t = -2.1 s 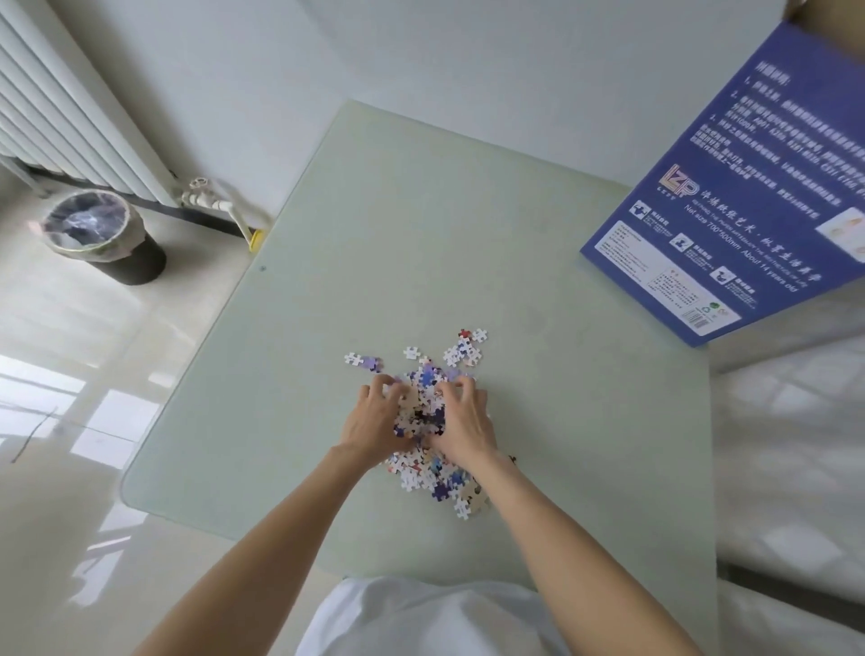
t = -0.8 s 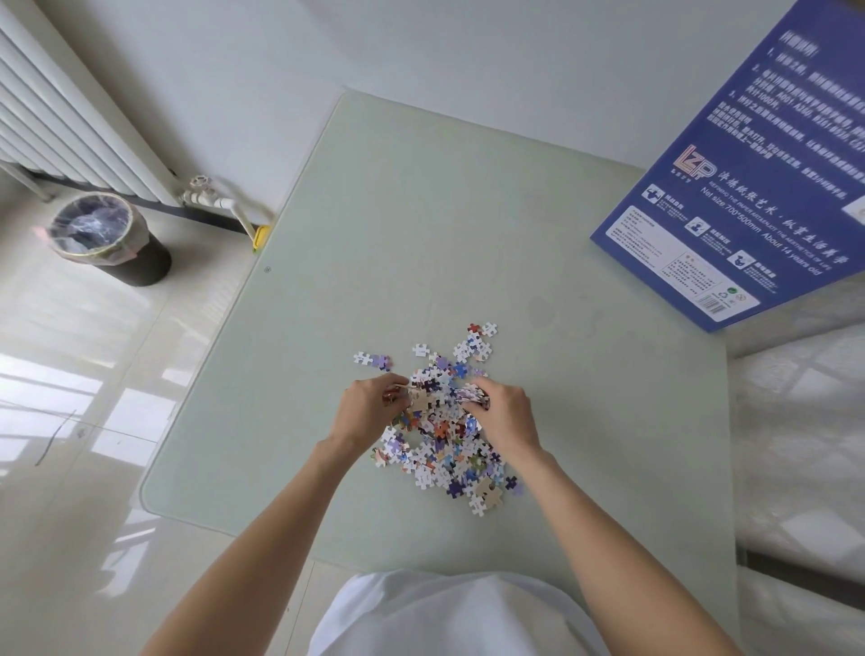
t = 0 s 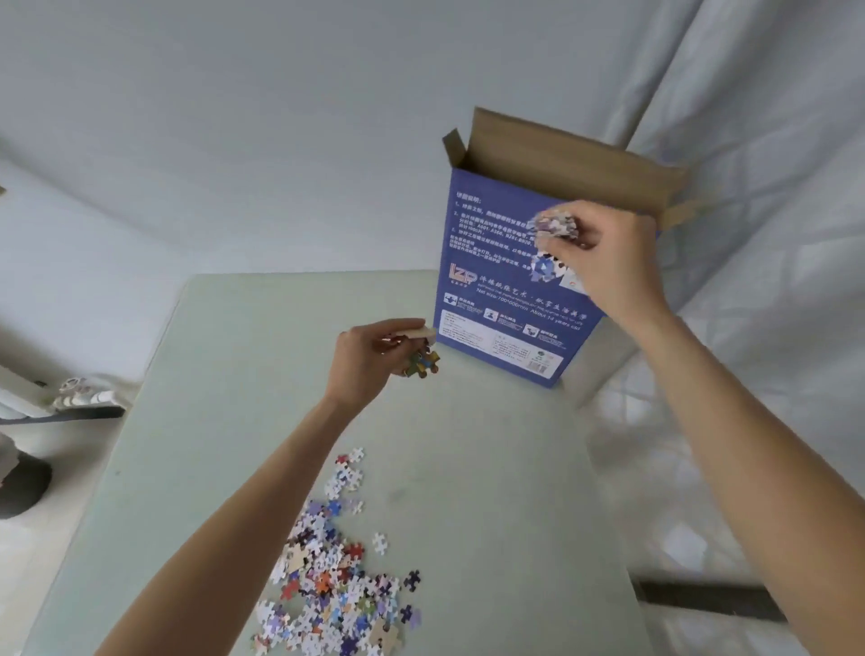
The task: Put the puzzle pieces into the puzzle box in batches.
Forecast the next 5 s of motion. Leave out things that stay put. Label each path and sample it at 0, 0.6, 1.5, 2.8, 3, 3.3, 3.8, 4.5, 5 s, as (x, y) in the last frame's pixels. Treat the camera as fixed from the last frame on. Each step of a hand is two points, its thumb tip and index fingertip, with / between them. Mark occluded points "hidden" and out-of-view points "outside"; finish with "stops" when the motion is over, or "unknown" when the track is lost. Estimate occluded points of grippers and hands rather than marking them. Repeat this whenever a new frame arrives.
pile of puzzle pieces: (334, 584) (334, 584) (334, 584) (334, 584) (334, 584) (333, 574) (326, 588) (328, 609) (324, 610)
handful of puzzle pieces: (418, 356) (522, 149) hidden hidden hidden hidden hidden hidden hidden
handful of puzzle pieces: (554, 241) (578, 196) hidden hidden hidden hidden hidden hidden hidden
left hand: (412, 343)/(421, 327) (523, 129)/(530, 112) (539, 183)/(529, 193) (308, 449)/(311, 431) (267, 516)/(251, 485) (271, 536)/(258, 503) (320, 584)/(286, 514) (306, 562)/(307, 533) (318, 575)/(306, 541)
right hand: (536, 239)/(534, 222) (594, 201)/(574, 182) (590, 186)/(579, 207) (438, 435)/(427, 419) (406, 494)/(410, 465) (342, 515)/(335, 489) (316, 578)/(312, 515) (321, 565)/(326, 515) (321, 561)/(318, 521)

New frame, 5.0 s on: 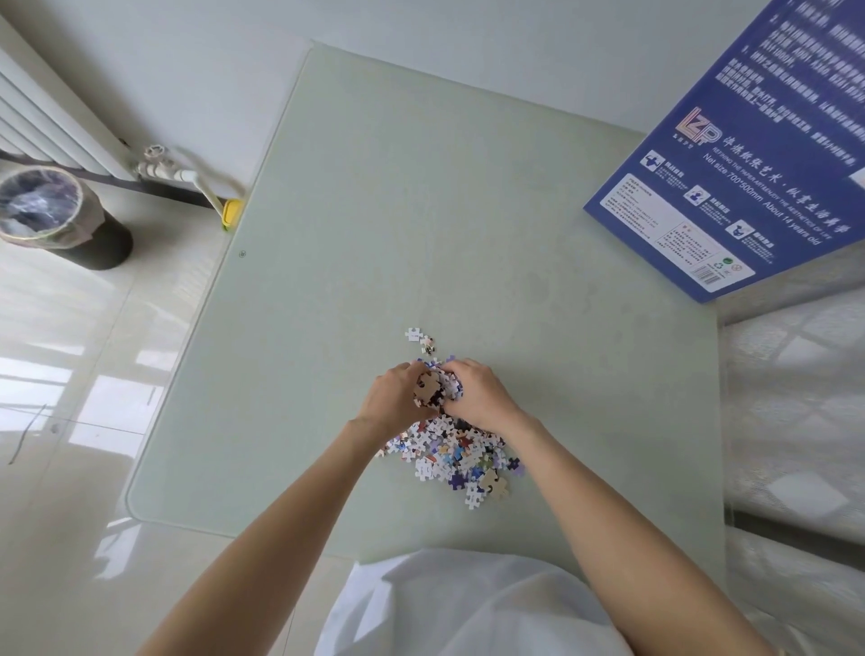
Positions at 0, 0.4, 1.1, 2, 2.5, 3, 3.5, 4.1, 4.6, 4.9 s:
pile of puzzle pieces: (450, 449) (450, 449) (450, 449) (450, 449) (450, 449) (450, 449) (450, 449) (450, 449) (448, 427) (448, 427)
handful of puzzle pieces: (427, 387) (428, 385) (443, 356) outside outside outside hidden hidden hidden hidden
handful of puzzle pieces: (451, 385) (459, 381) (539, 357) outside outside hidden hidden hidden hidden hidden
left hand: (438, 410)/(426, 377) (436, 401)/(431, 377) (455, 370)/(449, 361) outside outside outside outside (451, 374)/(440, 325) (431, 462)/(412, 385) (442, 456)/(439, 388)
right hand: (443, 399)/(440, 363) (443, 388)/(445, 367) (529, 361)/(528, 341) outside outside outside outside (543, 411)/(547, 367) (449, 452)/(470, 389) (446, 455)/(461, 370)

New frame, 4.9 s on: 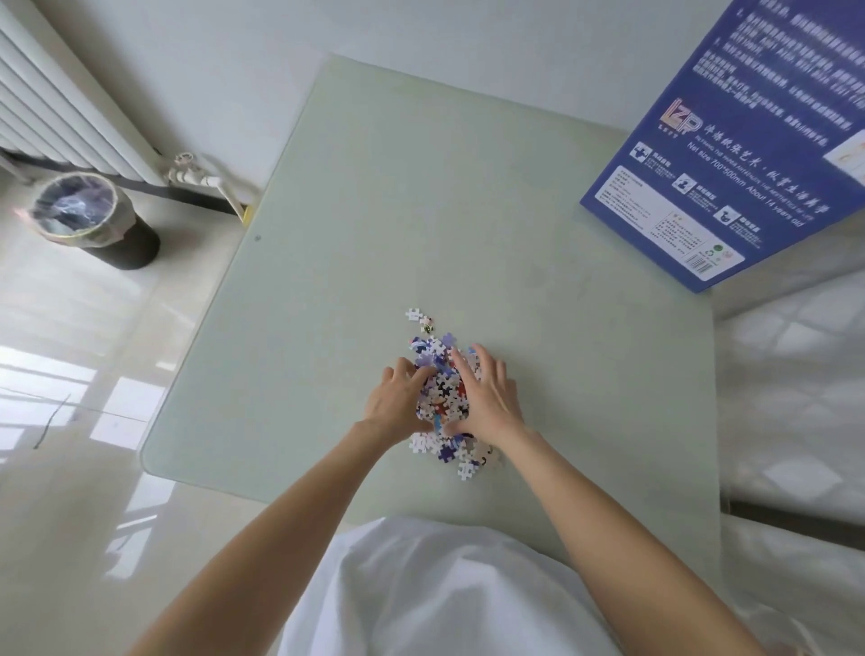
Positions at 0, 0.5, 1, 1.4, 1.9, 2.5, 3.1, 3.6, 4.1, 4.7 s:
handful of puzzle pieces: hidden (418, 397) (409, 389) (400, 377) (563, 231) outside outside hidden hidden hidden
handful of puzzle pieces: hidden (445, 399) (453, 388) (480, 376) (731, 196) outside outside hidden hidden hidden
left hand: (437, 428)/(436, 363) (420, 403)/(421, 378) (410, 391)/(409, 381) (405, 379)/(402, 374) (576, 224)/(569, 224) outside outside outside (798, 33)/(787, 44) (422, 348)/(420, 302)
right hand: (441, 427)/(457, 346) (436, 417)/(438, 379) (450, 394)/(445, 372) (473, 382)/(472, 361) (702, 207)/(707, 177) outside outside outside outside (497, 374)/(493, 341)

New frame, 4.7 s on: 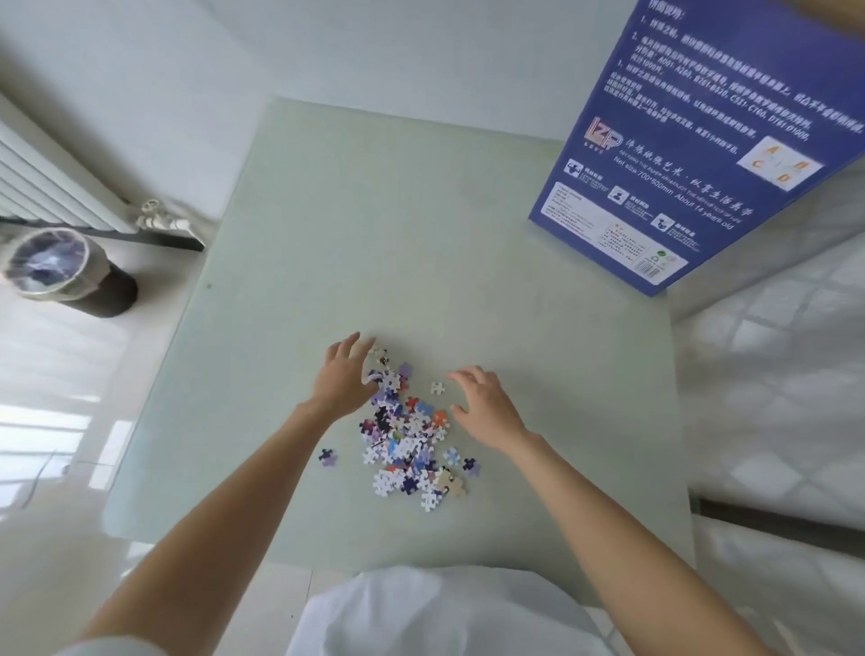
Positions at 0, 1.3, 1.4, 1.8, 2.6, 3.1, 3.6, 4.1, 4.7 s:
pile of puzzle pieces: (407, 441) (405, 455) (404, 456) (413, 475) (409, 462) stops
handful of puzzle pieces: hidden hidden hidden (395, 438) (386, 399) (562, 182) outside outside hidden
handful of puzzle pieces: hidden hidden hidden (414, 438) (458, 411) (729, 110) outside hidden hidden
left hand: (377, 382)/(372, 335) (391, 451)/(392, 411) (392, 454)/(394, 416) (402, 456)/(396, 422) (402, 410)/(385, 408) (574, 189)/(564, 186) outside outside outside
right hand: (451, 401)/(447, 368) (402, 451)/(408, 399) (402, 451)/(406, 406) (403, 451)/(412, 421) (440, 417)/(440, 411) (683, 125)/(686, 106) outside outside outside

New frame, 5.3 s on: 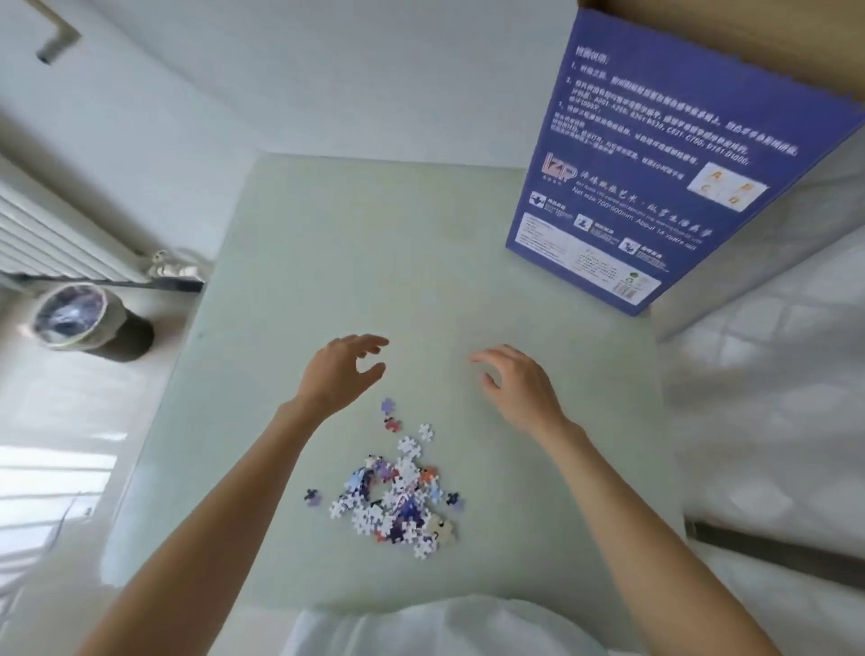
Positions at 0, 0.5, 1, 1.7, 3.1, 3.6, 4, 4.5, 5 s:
handful of puzzle pieces: hidden hidden hidden hidden (381, 483) (383, 461) (453, 277) outside (716, 8)
handful of puzzle pieces: hidden hidden hidden hidden (433, 468) (456, 452) (583, 225) (740, 16) hidden
left hand: (383, 364)/(388, 341) (314, 500)/(308, 478) (374, 521)/(368, 472) (390, 535)/(376, 483) (387, 497)/(383, 477) (384, 472)/(372, 479) (455, 295)/(456, 282) (655, 16)/outside (702, 21)/outside
right hand: (486, 373)/(470, 357) (378, 447)/(379, 407) (439, 549)/(448, 461) (399, 530)/(381, 438) (426, 475)/(427, 461) (452, 460)/(450, 453) (557, 236)/(557, 216) (728, 28)/outside (729, 48)/(738, 34)

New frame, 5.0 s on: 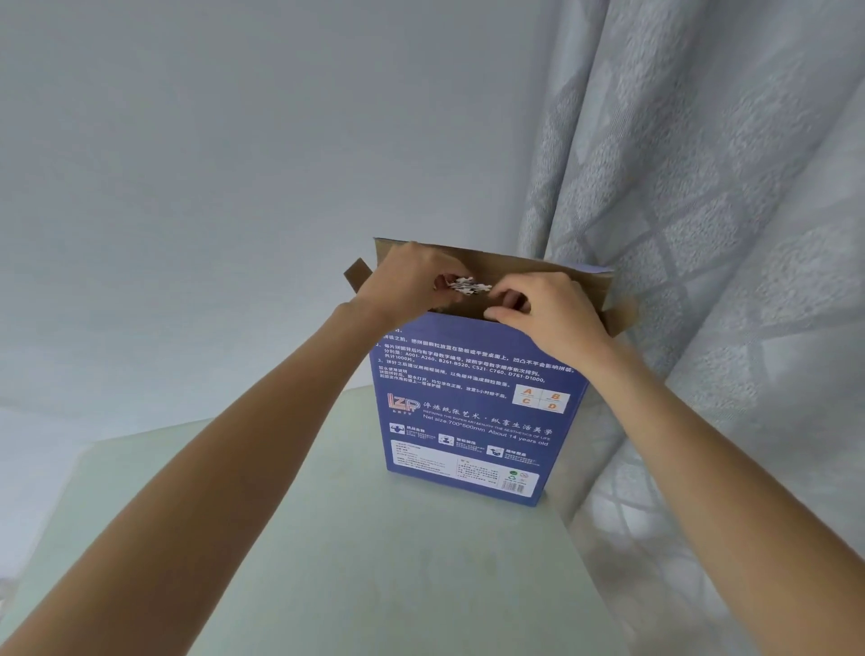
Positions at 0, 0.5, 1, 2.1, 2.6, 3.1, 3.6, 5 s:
handful of puzzle pieces: (465, 285) (464, 303) hidden hidden hidden hidden hidden hidden
left hand: (459, 295)/(467, 278) (458, 294)/(460, 302) (404, 389)/(415, 378) outside outside outside outside outside
right hand: (485, 310)/(488, 298) (490, 300)/(484, 291) (461, 387)/(449, 380) outside outside outside outside outside

